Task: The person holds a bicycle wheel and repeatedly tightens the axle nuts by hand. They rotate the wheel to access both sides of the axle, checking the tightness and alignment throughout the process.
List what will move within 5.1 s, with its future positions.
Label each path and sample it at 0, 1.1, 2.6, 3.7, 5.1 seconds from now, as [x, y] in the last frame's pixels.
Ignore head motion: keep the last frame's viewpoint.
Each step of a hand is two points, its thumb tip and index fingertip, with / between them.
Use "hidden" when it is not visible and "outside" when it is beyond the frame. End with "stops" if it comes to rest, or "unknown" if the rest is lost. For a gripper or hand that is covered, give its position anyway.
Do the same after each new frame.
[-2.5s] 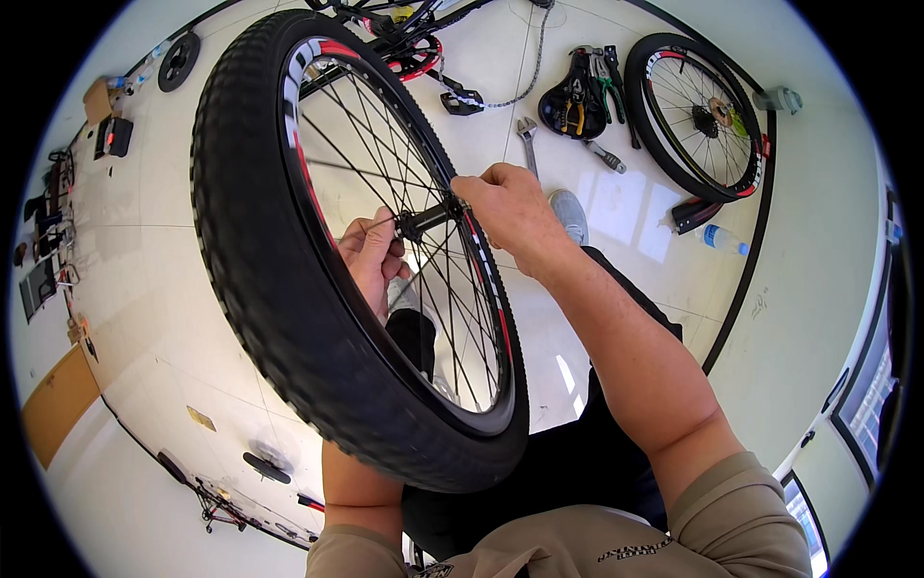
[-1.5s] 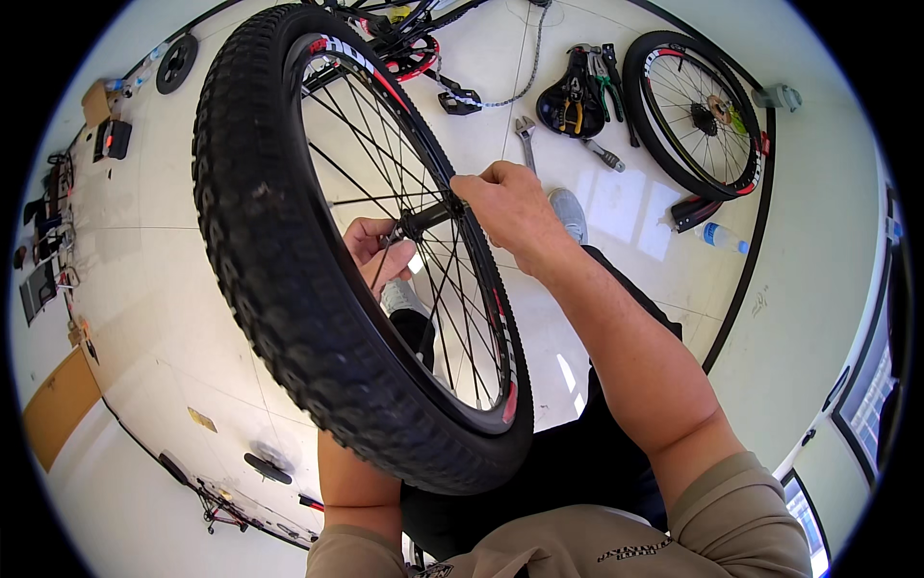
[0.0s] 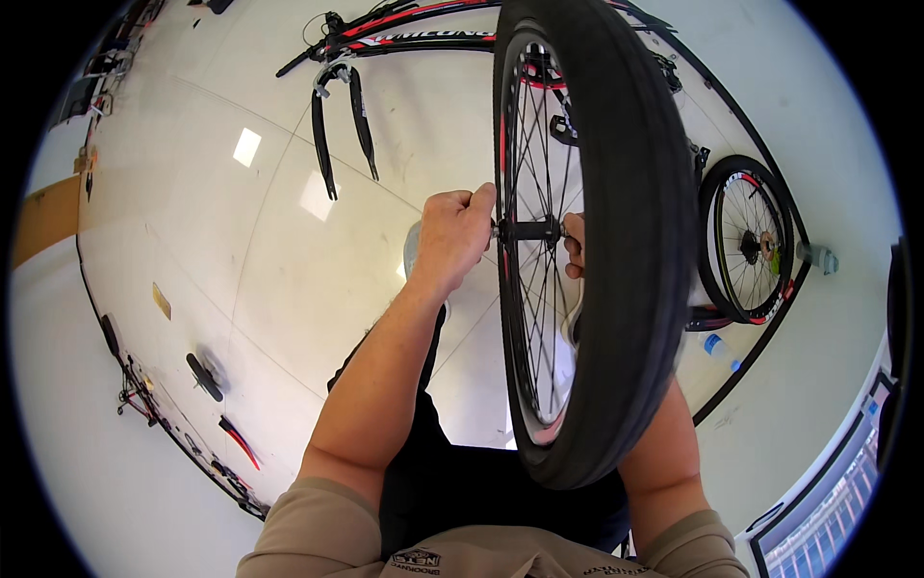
left hand: [485, 188]/[484, 229] [504, 184]/[491, 225] [499, 207]/[500, 214] [489, 212]/[497, 200] [487, 201]/[497, 200]
right hand: [572, 220]/[563, 227] [587, 207]/[580, 222] [590, 210]/[586, 222] [588, 216]/[580, 224] [590, 220]/[585, 229]

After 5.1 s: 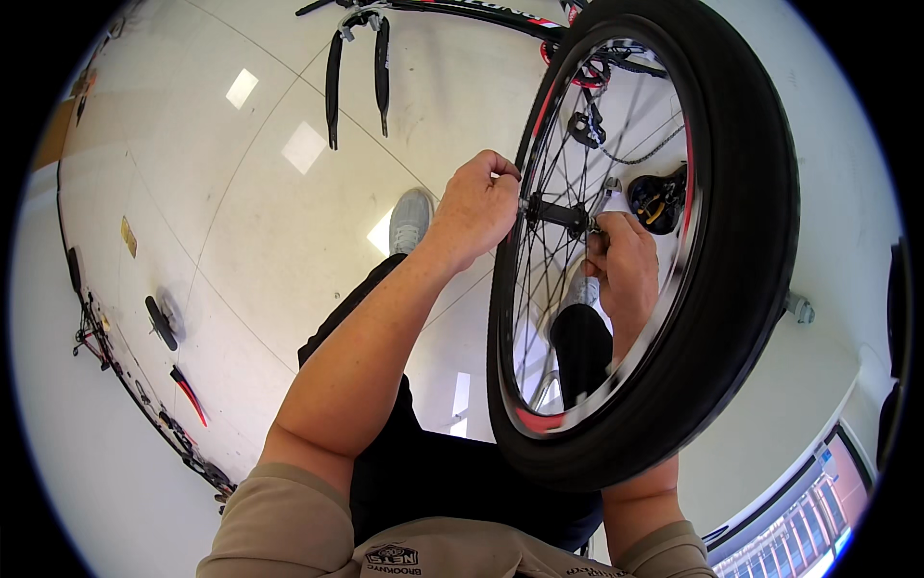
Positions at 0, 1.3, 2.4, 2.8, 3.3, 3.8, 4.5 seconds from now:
left hand: [504, 181]/[512, 182] [516, 154]/[510, 186] [522, 146]/[514, 199] stops

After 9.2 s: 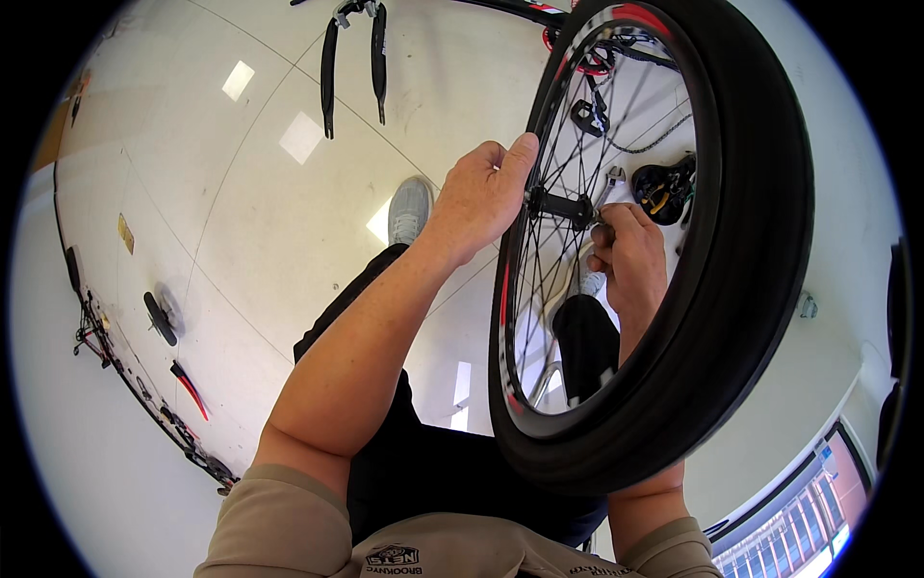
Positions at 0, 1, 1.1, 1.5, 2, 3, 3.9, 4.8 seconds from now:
bicycle front wheel with black tire: [569, 208] [569, 209] [570, 209] [570, 209] [556, 214] [554, 209] [555, 211] [547, 208]
left hand: [527, 138]/[511, 185] [530, 144]/[510, 188] [530, 144]/[510, 189] [529, 145]/[508, 186] [510, 148]/[496, 186] [500, 185]/[501, 186] stops
right hand: [610, 210]/[600, 216] [611, 209]/[598, 213] [611, 210]/[598, 214] [608, 211]/[597, 218] [593, 213]/[579, 215] stops

